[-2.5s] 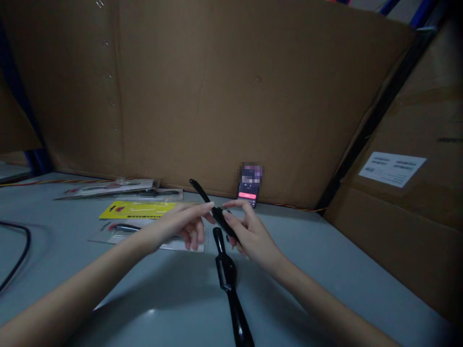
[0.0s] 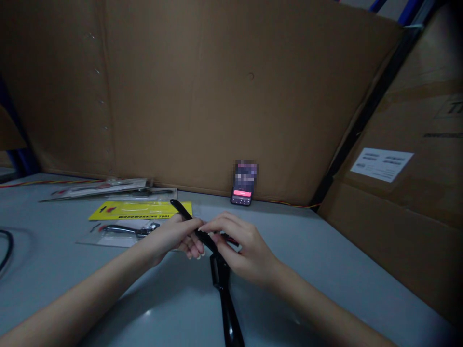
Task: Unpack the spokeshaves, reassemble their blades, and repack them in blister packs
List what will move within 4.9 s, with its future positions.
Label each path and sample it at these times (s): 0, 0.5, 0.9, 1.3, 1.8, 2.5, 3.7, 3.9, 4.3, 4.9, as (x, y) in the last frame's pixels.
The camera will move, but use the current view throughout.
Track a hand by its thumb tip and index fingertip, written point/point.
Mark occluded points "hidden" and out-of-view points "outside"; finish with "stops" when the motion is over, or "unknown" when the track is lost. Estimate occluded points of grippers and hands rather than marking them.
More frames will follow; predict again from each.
right hand: (219, 237)/(200, 234) (220, 233)/(205, 228) (219, 232)/(209, 225) (220, 227)/(213, 229) (229, 229)/(215, 228) (227, 229)/(212, 228) (215, 233)/(214, 225) (215, 232)/(211, 234) (218, 238)/(211, 246) (217, 238)/(205, 238)

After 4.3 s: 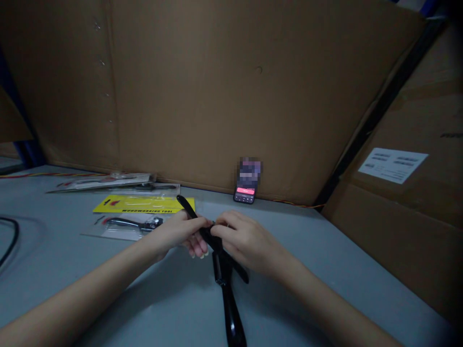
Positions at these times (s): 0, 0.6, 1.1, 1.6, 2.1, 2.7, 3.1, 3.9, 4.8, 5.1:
black spokeshave: (212, 238) (212, 238) (211, 240) (212, 238) (212, 237) (212, 236) (212, 235) (211, 232) (210, 224) (213, 227)
spokeshave blade with black cap: hidden hidden hidden hidden hidden hidden hidden (215, 231) (216, 221) (220, 221)
small silver screw: (214, 227) (214, 230) (215, 228) (216, 226) (216, 232) (217, 229) (218, 227) (239, 219) hidden hidden
left hand: (212, 222)/(214, 238) (212, 223)/(211, 239) (212, 226)/(210, 241) (214, 223)/(213, 240) (212, 222)/(208, 239) (212, 221)/(213, 237) (212, 221)/(212, 237) (211, 219)/(211, 234) (212, 212)/(212, 227) (215, 212)/(213, 230)
right hand: (222, 234)/(215, 241) (221, 234)/(209, 233) (221, 238)/(212, 244) (215, 231)/(218, 230) (229, 234)/(208, 231) (221, 233)/(211, 233) (222, 234)/(212, 225) (243, 219)/(235, 211) (216, 232)/(213, 214) (217, 229)/(224, 221)

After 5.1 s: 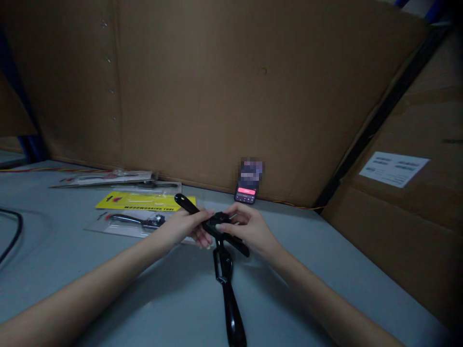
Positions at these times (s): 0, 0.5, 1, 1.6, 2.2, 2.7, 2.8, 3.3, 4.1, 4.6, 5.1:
black spokeshave: (214, 226) (209, 220) (207, 215) (203, 224) (207, 248) (197, 253) (201, 251) (208, 262) (204, 262) stops
black spokeshave: (153, 222) (153, 222) (153, 222) (153, 222) (153, 222) (153, 222) (153, 222) (153, 222) (159, 222) (162, 210) (195, 194)
white printed backing card: (140, 226) (140, 226) (140, 226) (140, 226) (140, 226) (140, 226) (140, 226) (140, 226) (162, 228) (165, 213) (188, 191)
clear plastic blister cover: (150, 223) (150, 223) (150, 223) (150, 223) (150, 223) (150, 223) (150, 223) (150, 223) (160, 224) (162, 211) (191, 193)
spokeshave blade with black cap: (221, 220) (246, 213) (244, 226) (244, 233) (248, 233) stops
left hand: (217, 211)/(214, 228) (209, 205)/(209, 222) (206, 201)/(206, 217) (207, 209)/(204, 222) (217, 228)/(193, 242) (212, 237)/(188, 244) (214, 235)/(189, 243) (217, 241)/(204, 253) (162, 233)/(166, 215) (165, 221)/(169, 201) (195, 214)/(199, 176)
right hand: (219, 228)/(225, 220) (244, 209)/(247, 211) (244, 223)/(249, 225) (244, 240)/(248, 229) (239, 224)/(242, 221) (220, 253)/(216, 237) (219, 254)/(215, 239) (220, 244)/(212, 233) (221, 233)/(215, 228) (221, 222)/(221, 213) (235, 205)/(228, 196)

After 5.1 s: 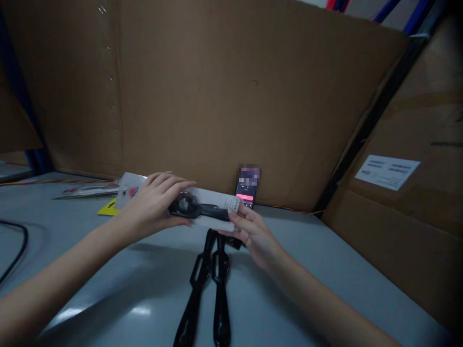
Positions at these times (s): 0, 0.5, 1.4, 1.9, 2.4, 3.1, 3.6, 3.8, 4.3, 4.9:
black spokeshave: (186, 206) (207, 199) (219, 199) (226, 196) (235, 193) (216, 202) (192, 214) (177, 215) (162, 215) (166, 212)
white printed backing card: (179, 203) (198, 198) (176, 193) (147, 185) (125, 181) (147, 199) (142, 197) stops
clear plastic blister cover: (184, 204) (205, 197) (216, 198) (226, 194) (233, 187) (214, 194) (195, 200) (199, 196) (181, 185) (164, 185)
left hand: (191, 223)/(195, 185) (160, 193)/(166, 192) (145, 182)/(148, 186) (118, 174)/(117, 176) (94, 177)/(88, 180) (165, 203)/(162, 191) (201, 217)/(208, 206) (190, 215)/(190, 214) (180, 209)/(183, 211) (183, 223)/(187, 209)
right hand: (229, 213)/(223, 204) (246, 201)/(243, 197) (250, 201)/(250, 198) (257, 197)/(257, 193) (265, 195)/(265, 192) (248, 202)/(250, 200) (238, 204)/(236, 204) (237, 200)/(237, 203) (209, 179)/(208, 184) (207, 194)/(215, 176)

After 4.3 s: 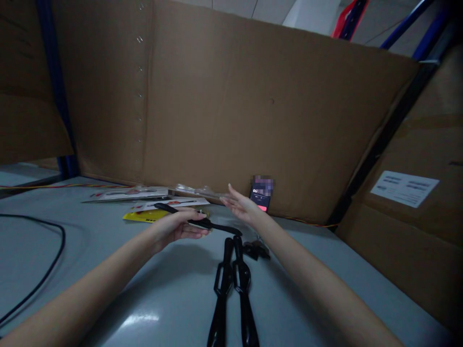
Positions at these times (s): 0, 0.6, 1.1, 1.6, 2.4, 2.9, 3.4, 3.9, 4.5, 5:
black spokeshave: (200, 222) (203, 219) (228, 232) (241, 242) (237, 243) (238, 246) (237, 249) (237, 250) (237, 245) (235, 244)
clear plastic blister cover: (199, 193) (185, 192) stops
left hand: (206, 216)/(207, 218) (210, 229)/(210, 216) (234, 247)/(239, 220) (240, 257)/(252, 240) (237, 241)/(239, 232) (235, 243)/(239, 238) stops
right hand: (227, 188)/(226, 193) (227, 202)/(233, 185) (236, 234)/(240, 233) (246, 243)/(244, 246) (244, 244)/(244, 244) (246, 246)/(239, 241) (252, 240)/(241, 230) (250, 245)/(238, 242) (249, 240)/(241, 237) (247, 246)/(236, 238)

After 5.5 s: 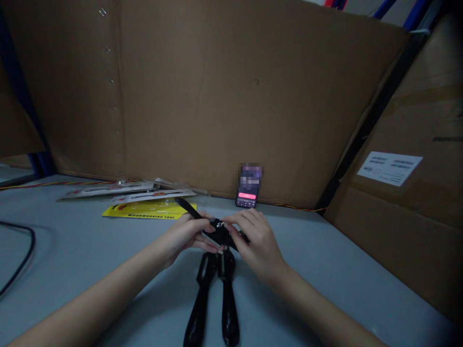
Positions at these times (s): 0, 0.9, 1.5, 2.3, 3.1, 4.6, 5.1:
right hand: (231, 227)/(221, 225) (229, 233)/(214, 225) (225, 234)/(218, 235) (227, 233)/(215, 230) (227, 241)/(218, 237) (223, 237)/(222, 226) (226, 236)/(214, 235)

